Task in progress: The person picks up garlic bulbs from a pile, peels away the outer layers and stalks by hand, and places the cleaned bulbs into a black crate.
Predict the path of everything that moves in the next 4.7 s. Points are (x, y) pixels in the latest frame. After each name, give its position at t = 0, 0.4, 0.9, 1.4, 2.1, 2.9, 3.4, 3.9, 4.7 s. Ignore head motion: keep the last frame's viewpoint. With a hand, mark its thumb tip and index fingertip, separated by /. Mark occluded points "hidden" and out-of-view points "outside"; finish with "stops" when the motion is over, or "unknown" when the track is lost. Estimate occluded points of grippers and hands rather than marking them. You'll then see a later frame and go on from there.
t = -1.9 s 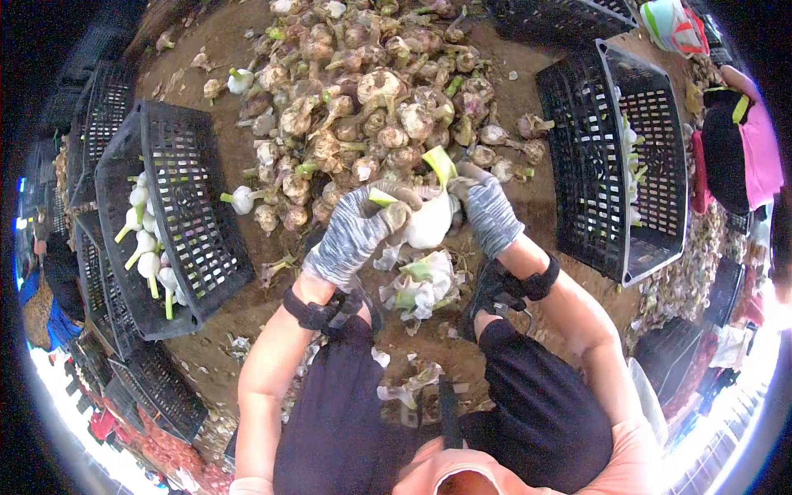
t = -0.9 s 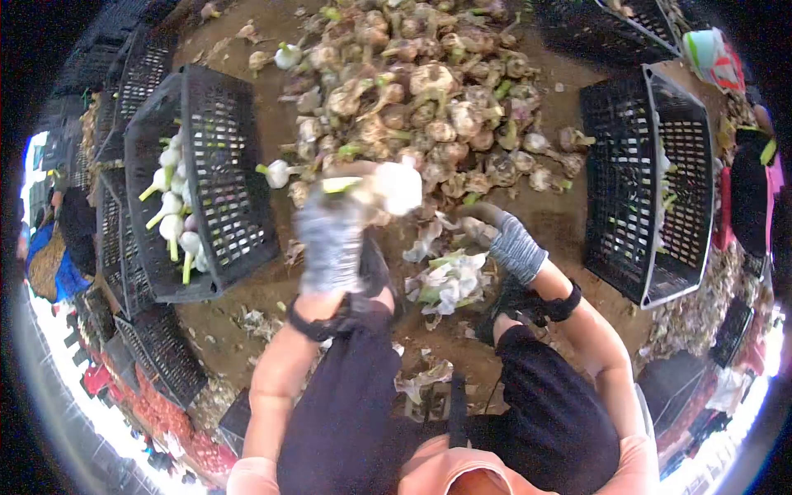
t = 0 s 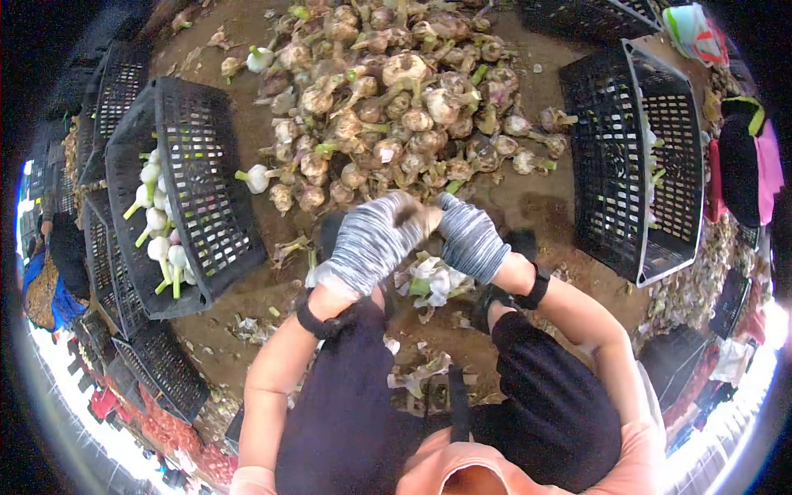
garlic bulb with long green stalk: (422, 218) (441, 204) (442, 205) (432, 205) (446, 195) (442, 195) (432, 192) (449, 201) (432, 190)
left hand: (426, 217)/(420, 211) (464, 235)/(444, 182) (461, 232)/(445, 183) (410, 176)/(441, 212) (454, 213)/(435, 167) (440, 203)/(439, 176) (443, 214)/(436, 169) (460, 232)/(448, 178) (415, 175)/(432, 182)
right hand: (422, 241)/(424, 213) (465, 190)/(457, 200) (465, 198)/(457, 197) (465, 211)/(466, 201) (475, 192)/(462, 193) (489, 200)/(473, 193) (486, 244)/(486, 214) (473, 200)/(469, 192) (453, 196)/(452, 186)

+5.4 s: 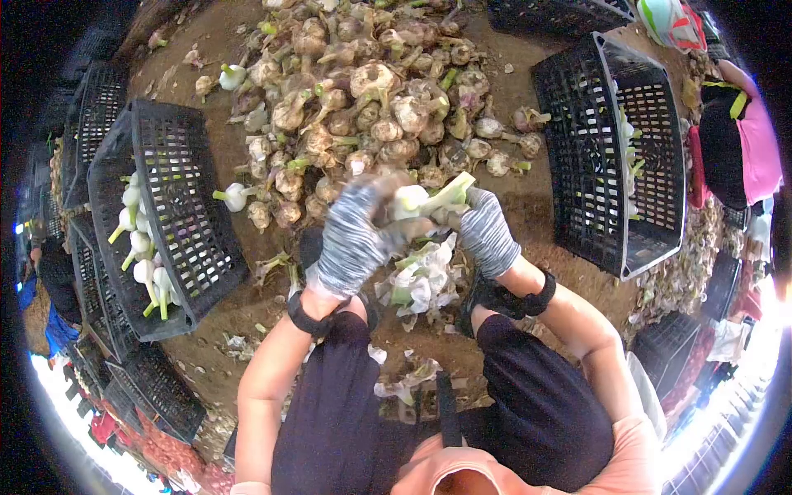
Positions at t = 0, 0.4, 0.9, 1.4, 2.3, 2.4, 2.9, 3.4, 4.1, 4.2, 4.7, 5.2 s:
garlic bulb with long green stalk: (412, 202) (405, 224) (393, 183) (407, 192) hidden hidden hidden hidden hidden hidden hidden hidden
brown garlic bulb with dry stalk: (359, 163) (359, 163) (359, 163) (359, 163) (361, 158) (363, 169) (425, 205) (428, 215) (430, 208) (430, 207) (418, 204) outside
left hand: (418, 214)/(401, 181) (382, 206)/(397, 200) (363, 182)/(370, 177) (386, 186)/(384, 187) (361, 175)/(359, 146) (370, 175)/(360, 146) (437, 237)/(422, 184) (437, 234)/(436, 208) (435, 225)/(440, 202) (435, 225)/(436, 198) (396, 191)/(424, 198) (374, 207)/(374, 204)
right hand: (437, 212)/(432, 205) (462, 215)/(451, 208) (456, 250)/(456, 212) (469, 209)/(463, 197) (452, 262)/(433, 231) (429, 258)/(422, 228) (457, 194)/(448, 191) (451, 201)/(444, 191) (455, 208)/(450, 202) (454, 207)/(450, 200) (449, 216)/(445, 192) (587, 18)/(551, 9)

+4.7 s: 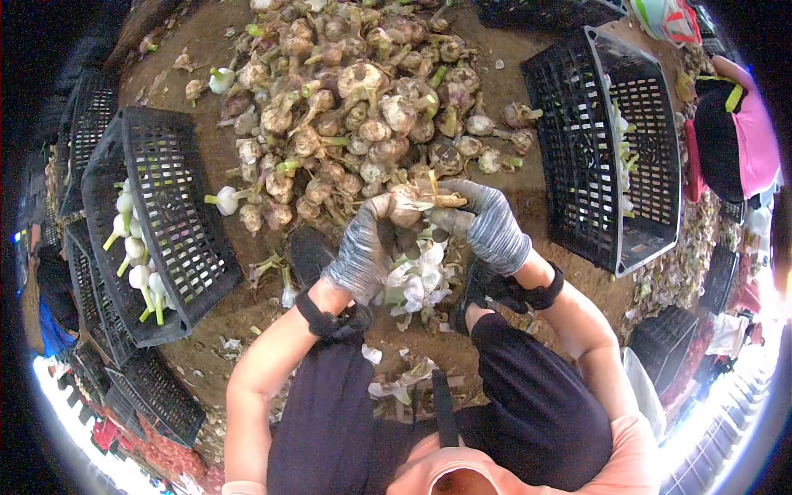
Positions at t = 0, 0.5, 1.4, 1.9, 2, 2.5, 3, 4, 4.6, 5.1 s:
brown garlic bulb with dry stalk: (406, 204) outside hidden hidden hidden hidden hidden hidden hidden hidden
small purple garlic bulb: hidden hidden (400, 216) (403, 224) (403, 223) (403, 204) (396, 201) (401, 194) (392, 204) (398, 197)
left hand: (383, 192)/(412, 198) (363, 208)/(364, 205) (409, 239)/(386, 182) (398, 240)/(407, 196) (388, 238)/(413, 200) (414, 217)/(397, 175) (381, 177)/(396, 189) (411, 208)/(404, 183) (377, 194)/(382, 181) (370, 196)/(387, 191)
right hand: (437, 216)/(432, 191) (574, 10)/(538, 3) (399, 213)/(401, 186) (425, 208)/(425, 200) (428, 209)/(427, 204) (425, 198)/(425, 202) (424, 206)/(421, 201) (436, 198)/(436, 183) (433, 228)/(438, 210) (422, 215)/(427, 192)

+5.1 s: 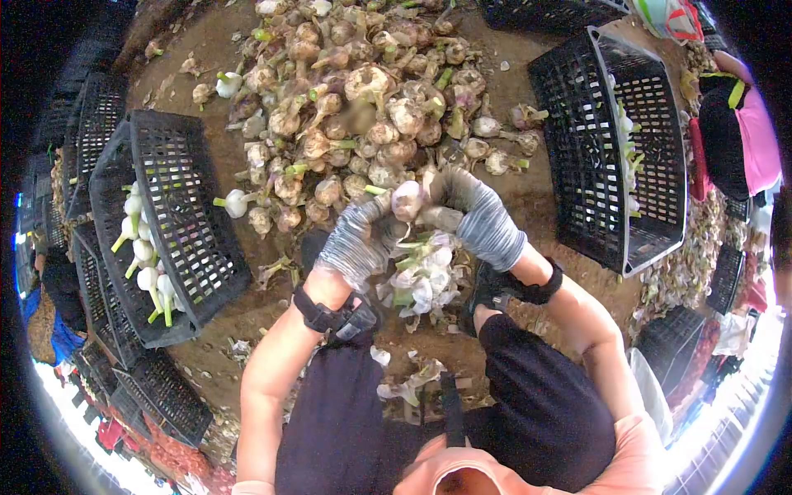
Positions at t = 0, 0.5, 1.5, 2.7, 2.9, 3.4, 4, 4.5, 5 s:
left hand: (380, 198)/(396, 193) (390, 194)/(394, 190) (358, 200)/(348, 170) (429, 224)/(420, 190) (441, 231)/(427, 193) (419, 221)/(437, 206) (427, 217)/(429, 191) (389, 187)/(415, 216) (407, 191)/(423, 191)
right hand: (431, 217)/(435, 194) (441, 202)/(449, 177) (514, 212)/(472, 200) (450, 203)/(442, 198) (444, 199)/(441, 194) (452, 207)/(447, 204) (446, 201)/(444, 195) (438, 226)/(434, 212) (442, 225)/(435, 207)

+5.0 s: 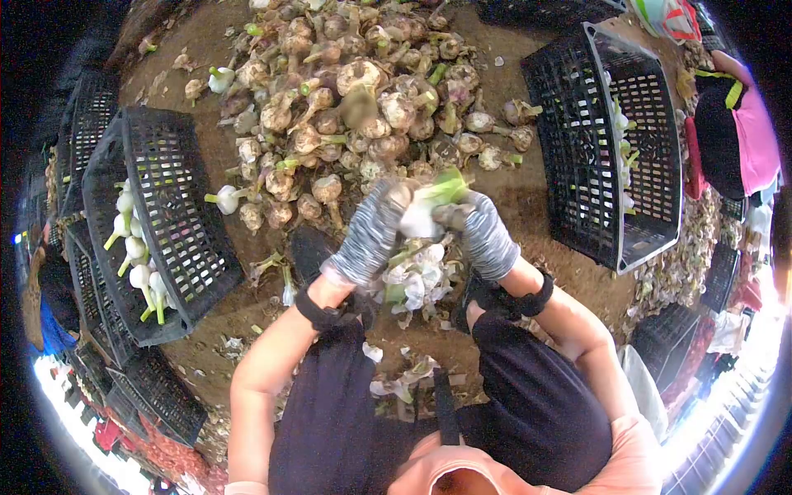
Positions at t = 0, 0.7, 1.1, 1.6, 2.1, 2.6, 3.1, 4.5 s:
round garlic bulb with green stalk: (418, 214) (413, 205) (395, 188) (415, 189) (498, 203) hidden hidden hidden
garlic bulb with pale stalk: hidden hidden hidden hidden hidden hidden (371, 211) (403, 206)
heap of white and green garlic peels: (416, 276) (416, 276) (416, 276) (416, 276) (416, 276) (426, 298) (416, 293) (416, 293)
left hand: (397, 185)/(414, 186) (405, 198)/(404, 186) (382, 197)/(395, 180) (384, 191)/(396, 185) (449, 249)/(439, 213) (396, 299)/(404, 289) (373, 234)/(359, 202) (394, 202)/(407, 198)
right hand: (433, 220)/(426, 202) (439, 213)/(434, 191) (446, 207)/(433, 211) (432, 210)/(436, 206) (527, 194)/(503, 180) (425, 225)/(422, 208) (371, 207)/(379, 195) (431, 199)/(430, 197)

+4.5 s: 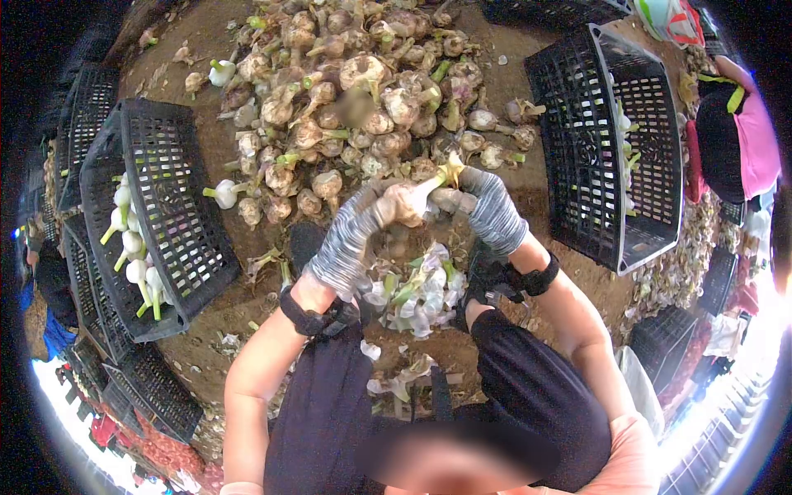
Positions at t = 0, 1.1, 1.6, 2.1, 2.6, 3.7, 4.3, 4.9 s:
garlic bulb with pale stalk: (406, 203) (423, 221) (395, 191) (402, 186) (421, 195) hidden hidden hidden
small garlic bulb with green stalk: hidden hidden hidden hidden hidden (371, 182) (412, 194) (416, 190)
left hand: (398, 198)/(411, 194) (416, 225)/(415, 195) (384, 201)/(393, 184) (370, 186)/(378, 177) (396, 193)/(394, 182) (386, 196)/(362, 164) (431, 223)/(401, 177) (431, 215)/(419, 177)
right hand: (435, 196)/(433, 194) (439, 197)/(432, 189) (451, 236)/(449, 190) (501, 190)/(494, 173) (469, 216)/(471, 201) (415, 219)/(411, 213) (436, 188)/(434, 177) (440, 193)/(435, 184)

